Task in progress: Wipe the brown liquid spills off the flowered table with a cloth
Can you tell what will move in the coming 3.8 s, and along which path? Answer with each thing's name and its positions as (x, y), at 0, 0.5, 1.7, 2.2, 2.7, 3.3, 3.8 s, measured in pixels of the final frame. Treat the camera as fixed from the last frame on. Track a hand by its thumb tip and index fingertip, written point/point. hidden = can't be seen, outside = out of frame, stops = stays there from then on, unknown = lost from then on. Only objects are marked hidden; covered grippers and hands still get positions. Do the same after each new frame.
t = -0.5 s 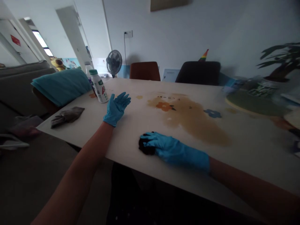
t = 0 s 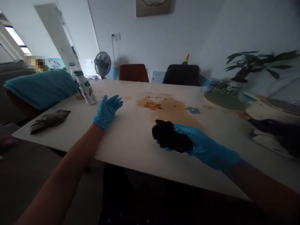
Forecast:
small black cloth: (169, 136) hidden (132, 118) (123, 99) (116, 125) (184, 157) (214, 151)
left hand: (106, 96)/(117, 95) (107, 95)/(118, 95) (112, 98)/(112, 98) (103, 99)/(103, 96) (99, 100)/(100, 99) (98, 102)/(101, 100) (101, 103)/(105, 100)

